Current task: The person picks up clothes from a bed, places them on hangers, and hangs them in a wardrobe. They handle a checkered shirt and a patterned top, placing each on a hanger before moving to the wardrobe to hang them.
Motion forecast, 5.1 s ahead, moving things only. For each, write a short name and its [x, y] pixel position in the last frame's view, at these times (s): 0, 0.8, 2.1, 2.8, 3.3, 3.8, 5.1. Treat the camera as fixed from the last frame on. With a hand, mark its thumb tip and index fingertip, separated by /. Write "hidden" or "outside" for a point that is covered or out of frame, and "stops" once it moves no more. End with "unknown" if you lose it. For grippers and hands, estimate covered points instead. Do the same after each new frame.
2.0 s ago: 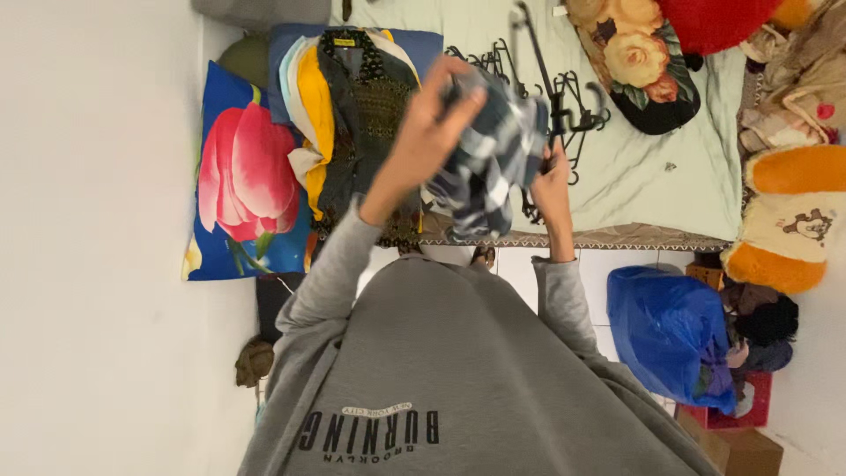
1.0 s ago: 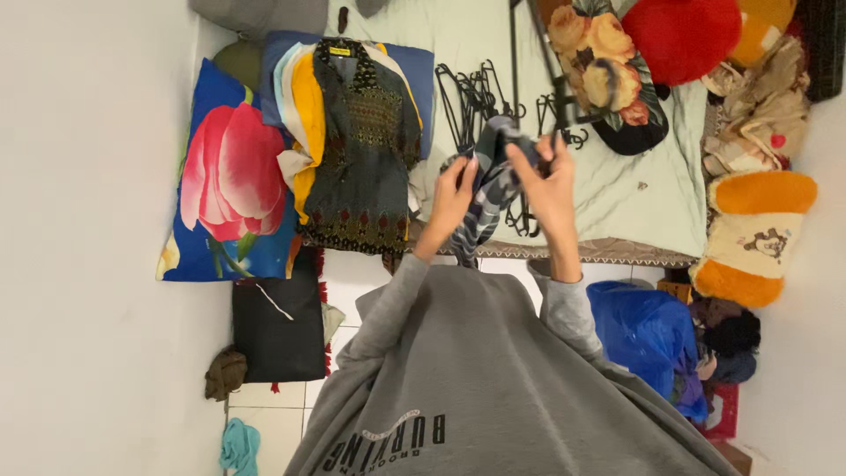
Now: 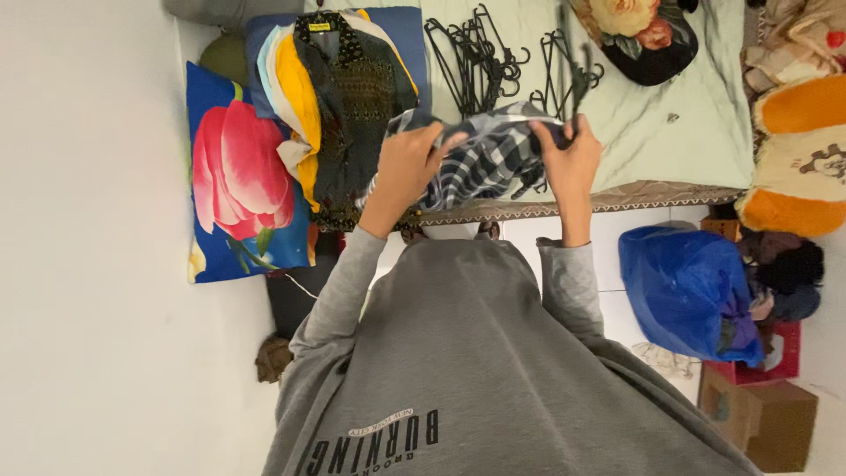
checkered shirt: [478, 159] [490, 126] [432, 144] [423, 127] [426, 137] [403, 153] [442, 147]
black plastic hanger: [575, 86] [567, 144] [480, 91] [395, 93] [410, 117] [402, 132] [464, 91]
left hand: [457, 140]/[439, 136] [513, 70]/[478, 85] [435, 80]/[426, 65] [380, 104]/[368, 95] [404, 121]/[394, 103] [325, 68]/[325, 106] [401, 153]/[399, 131]
right hand: [536, 123]/[567, 141] [612, 170]/[624, 182] [482, 128]/[480, 121] [503, 148]/[503, 144] [473, 171]/[535, 124] [490, 145]/[506, 131] [509, 97]/[525, 86]

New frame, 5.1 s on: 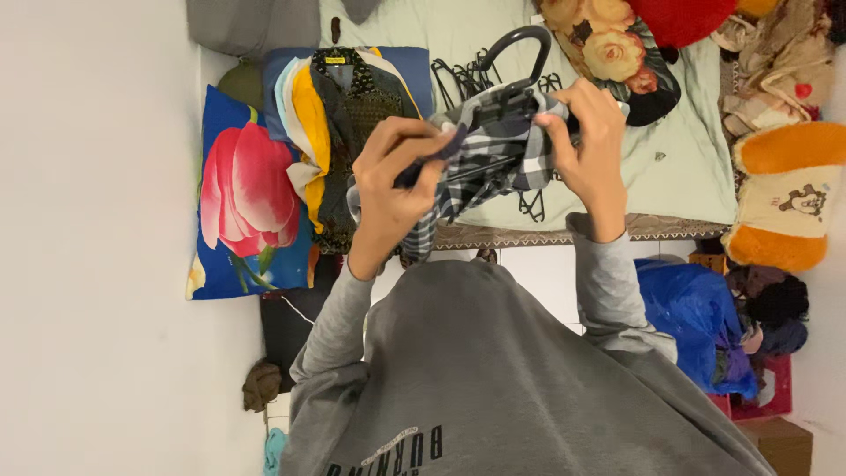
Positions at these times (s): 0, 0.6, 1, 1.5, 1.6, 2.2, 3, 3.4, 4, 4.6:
checkered shirt: [476, 156] [472, 156] [488, 149] [487, 153] [496, 143] [516, 98] [528, 116] [511, 121] [517, 68] [558, 63]
black plastic hanger: [500, 106] [484, 96] [504, 99] [490, 114] [474, 101] [320, 43] [465, 45] [517, 34] outside outside
left hand: [441, 157]/[444, 136] [429, 151]/[428, 138] [463, 173]/[453, 157] [448, 145]/[453, 109] [429, 138]/[430, 104] [323, 82]/[299, 58] [430, 80]/[423, 48] [473, 72]/[474, 27] [475, 72]/[433, 44] [534, 109]/[527, 100]
right hand: [536, 115]/[550, 106] [522, 106]/[530, 109] [540, 84]/[541, 92] [531, 130]/[540, 94] [598, 123]/[599, 75] [699, 85]/[712, 77] [653, 87]/[721, 23] [562, 85]/[582, 56] [641, 16]/outside [697, 17]/[700, 30]

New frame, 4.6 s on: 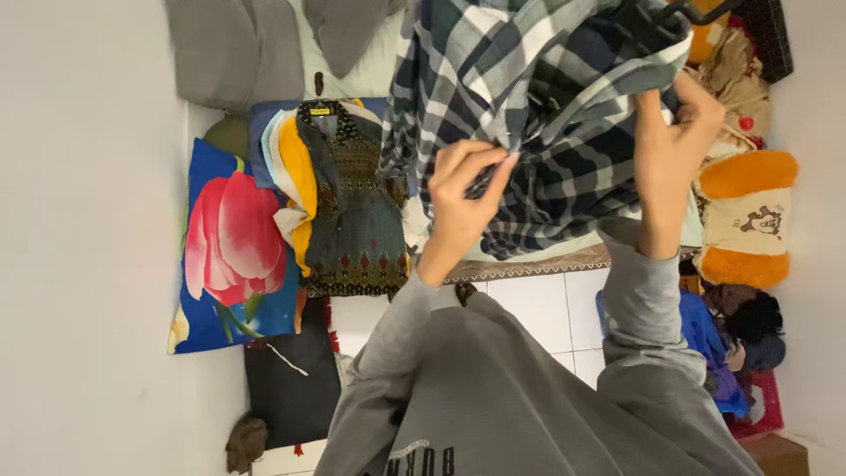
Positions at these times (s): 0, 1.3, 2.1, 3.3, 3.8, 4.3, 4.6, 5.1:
checkered shirt: [529, 119] [673, 184] [485, 303] [349, 322] [388, 326] [383, 364] [388, 387] outside
black plastic hanger: [632, 29] [697, 123] [470, 240] outside [315, 444] outside outside outside
left hand: [512, 159]/[504, 152] [650, 184]/[633, 171] [457, 288]/[439, 284] outside [337, 471]/outside outside outside outside
right hand: [641, 80]/[645, 89] [694, 132]/[700, 127] [514, 235]/[490, 208] [436, 193]/[416, 205] [453, 139]/[456, 142] [450, 202]/[437, 197] [394, 188]/[376, 181] outside

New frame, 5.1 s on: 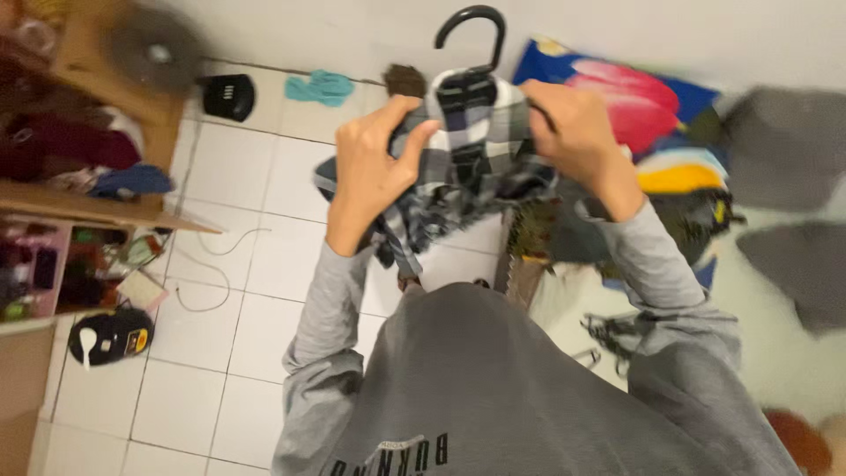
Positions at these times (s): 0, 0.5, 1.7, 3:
checkered shirt: [456, 159] [392, 166] [313, 200] outside
black plastic hanger: [467, 95] outside [272, 172] outside
left hand: [445, 127]/[425, 104] [285, 227]/[279, 212] [241, 219]/[224, 211] outside
right hand: [531, 113]/[520, 98] [486, 17]/[495, 26] [314, 118]/[293, 121] outside

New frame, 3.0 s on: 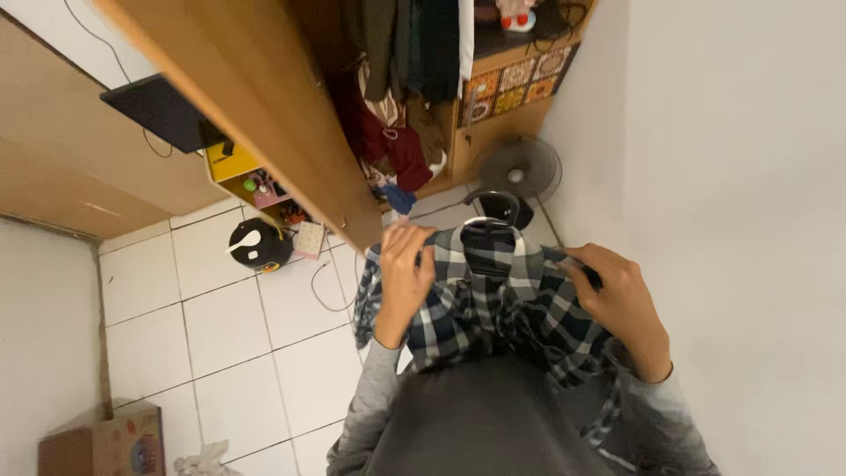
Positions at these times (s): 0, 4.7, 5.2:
checkered shirt: [489, 304] outside outside
left hand: [427, 246]/[432, 232] outside outside

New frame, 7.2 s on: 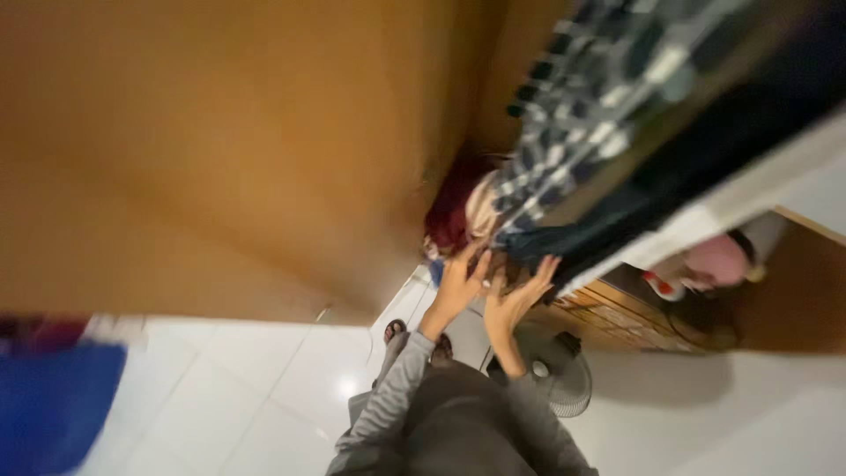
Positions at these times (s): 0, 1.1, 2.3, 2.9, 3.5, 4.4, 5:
left hand: [486, 255]/[485, 237] outside outside outside outside outside outside
right hand: [497, 274]/[535, 259] outside outside outside outside outside outside

